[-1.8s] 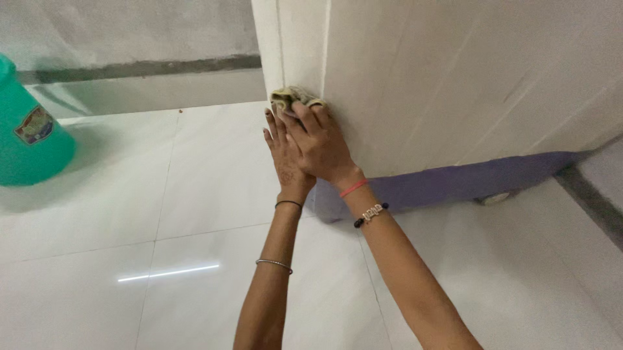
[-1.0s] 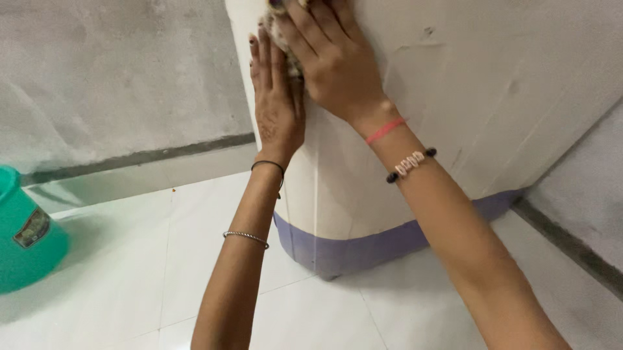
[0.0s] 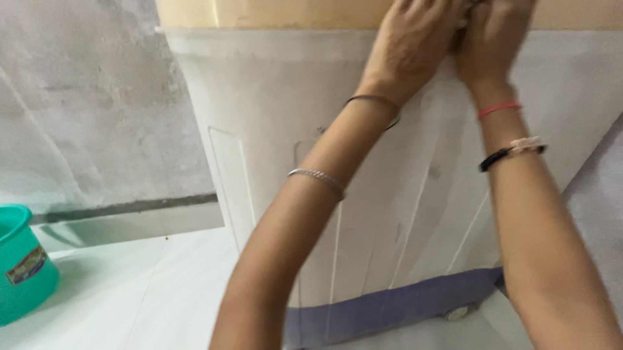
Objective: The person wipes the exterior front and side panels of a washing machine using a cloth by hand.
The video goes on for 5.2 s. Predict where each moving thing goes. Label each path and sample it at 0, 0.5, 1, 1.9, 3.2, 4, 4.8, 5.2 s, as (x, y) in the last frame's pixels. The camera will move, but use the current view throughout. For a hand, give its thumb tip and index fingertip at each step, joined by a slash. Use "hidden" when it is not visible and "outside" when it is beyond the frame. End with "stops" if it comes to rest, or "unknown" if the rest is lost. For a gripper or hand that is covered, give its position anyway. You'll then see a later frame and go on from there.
grey-green cleaning cloth: (463, 19) outside outside outside (437, 39) (620, 26) (499, 97) (358, 98)
right hand: (475, 3)/(468, 12) outside (437, 21)/outside (600, 32)/outside (422, 64)/(444, 17) (583, 60)/outside (477, 118)/(511, 88) (356, 120)/(374, 79)

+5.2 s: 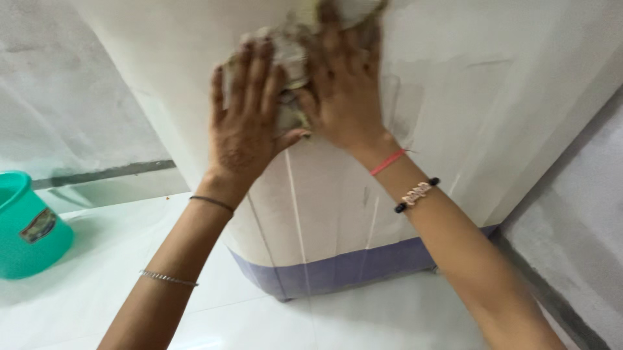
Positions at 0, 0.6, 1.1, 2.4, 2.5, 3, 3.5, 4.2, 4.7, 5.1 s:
grey-green cleaning cloth: (294, 56) (332, 87) (456, 65) (534, 96) (499, 102) (351, 112) (344, 138) (522, 107) (595, 117) (574, 156)
left hand: (313, 139)/(282, 58) (345, 153)/(306, 94) (458, 135)/(434, 62) (492, 149)/(528, 94) (462, 159)/(488, 103) (361, 179)/(334, 117) (359, 190)/(320, 147) (514, 158)/(511, 98) (568, 163)/(589, 102) (555, 191)/(582, 140)
right hand: (296, 84)/(308, 31) (323, 120)/(330, 75) (431, 96)/(462, 49) (503, 115)/(557, 92) (473, 121)/(519, 97) (340, 139)/(365, 106) (336, 164)/(350, 129) (498, 130)/(533, 107) (555, 148)/(599, 125) (525, 179)/(569, 163)

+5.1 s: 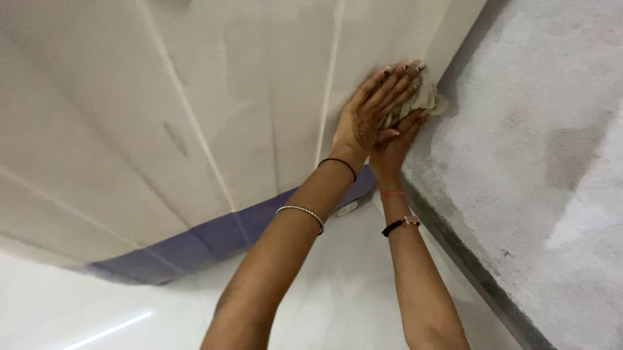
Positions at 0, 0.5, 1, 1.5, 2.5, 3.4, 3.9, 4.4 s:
grey-green cleaning cloth: (417, 95) (318, 144) (191, 196) (211, 201) (389, 169) (235, 256) (191, 241) (184, 268)
left hand: (400, 134)/(418, 77) (303, 193)/(306, 146) (195, 238)/(181, 203) (216, 230)/(202, 202) (354, 200)/(382, 171) (202, 286)/(221, 256) (171, 253)/(167, 233) (156, 292)/(162, 287)
right hand: (380, 122)/(416, 103) (303, 165)/(320, 139) (200, 218)/(196, 194) (219, 220)/(218, 198) (359, 183)/(379, 165) (260, 252)/(251, 236) (194, 270)/(177, 245) (200, 274)/(197, 267)

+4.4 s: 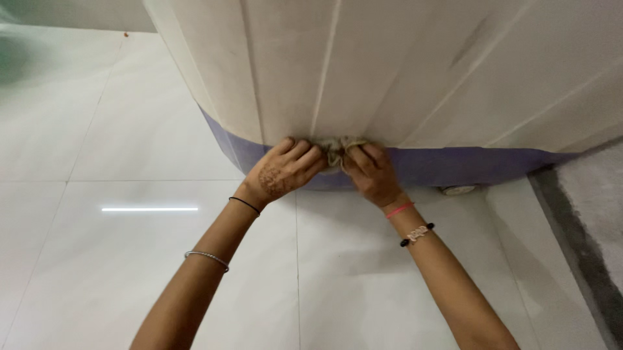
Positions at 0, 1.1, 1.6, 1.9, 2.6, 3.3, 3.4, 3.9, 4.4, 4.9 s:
grey-green cleaning cloth: (333, 152) (321, 172) (352, 162) (365, 154) (424, 149) (438, 131) (436, 130) (473, 158) (471, 163) (474, 168)
left hand: (307, 161)/(313, 159) (308, 188)/(308, 173) (331, 175)/(336, 167) (341, 170)/(346, 164) (399, 151)/(406, 140) (439, 156)/(444, 142) (440, 158)/(444, 143) (428, 185)/(441, 175) (423, 172)/(464, 162) (413, 176)/(454, 169)
right hand: (339, 163)/(342, 156) (322, 192)/(319, 185) (348, 173)/(348, 168) (363, 165)/(364, 163) (430, 156)/(430, 139) (432, 148)/(451, 135) (431, 143)/(448, 131) (490, 156)/(500, 149) (464, 158)/(479, 147) (451, 161)/(472, 155)

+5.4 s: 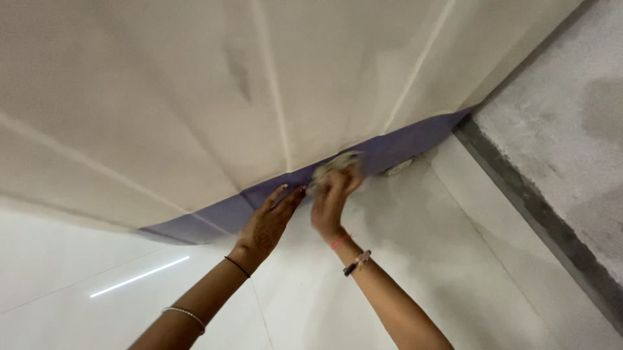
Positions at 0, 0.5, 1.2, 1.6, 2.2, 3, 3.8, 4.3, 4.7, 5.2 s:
grey-green cleaning cloth: (336, 168) (346, 161) (231, 206) (262, 213) (275, 227) (257, 232) (296, 208) (374, 169) (401, 164) (400, 156)
left hand: (281, 220)/(303, 195) (242, 240)/(262, 216) (195, 266)/(216, 241) (207, 287)/(227, 262) (208, 287)/(224, 263) (214, 277)/(223, 255) (268, 252)/(277, 235) (297, 231)/(308, 212) (339, 220)/(350, 202) (342, 221)/(352, 202)
right hand: (337, 181)/(341, 175) (345, 174)/(352, 162) (227, 214)/(210, 214) (264, 226)/(240, 230) (274, 242)/(253, 241) (271, 224)/(274, 218) (304, 201)/(302, 199) (385, 166)/(390, 158) (398, 165)/(400, 161) (401, 161)/(410, 144)

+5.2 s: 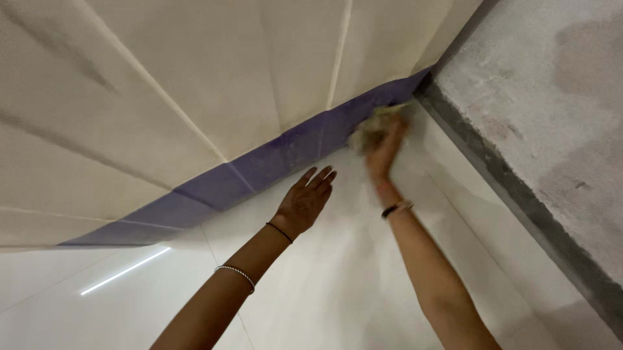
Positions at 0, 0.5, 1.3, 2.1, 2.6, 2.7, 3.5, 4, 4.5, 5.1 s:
grey-green cleaning cloth: (374, 127) (351, 123) (370, 107) (232, 168) (225, 153) (206, 177) (201, 240) (142, 246) (258, 211) (281, 196)
left hand: (318, 202)/(327, 181) (313, 200)/(322, 180) (248, 226)/(261, 203) (192, 266)/(207, 235) (185, 277)/(190, 249) (184, 274)/(183, 249) (168, 268)/(164, 255) (169, 267)/(167, 256) (189, 268)/(185, 257) (209, 251)/(204, 241)
right hand: (376, 132)/(383, 113) (359, 133)/(357, 126) (353, 122)/(364, 106) (216, 188)/(205, 174) (209, 174)/(210, 155) (205, 191)/(202, 177) (199, 246)/(180, 247) (160, 247)/(134, 247) (257, 212)/(261, 199) (281, 186)/(275, 180)

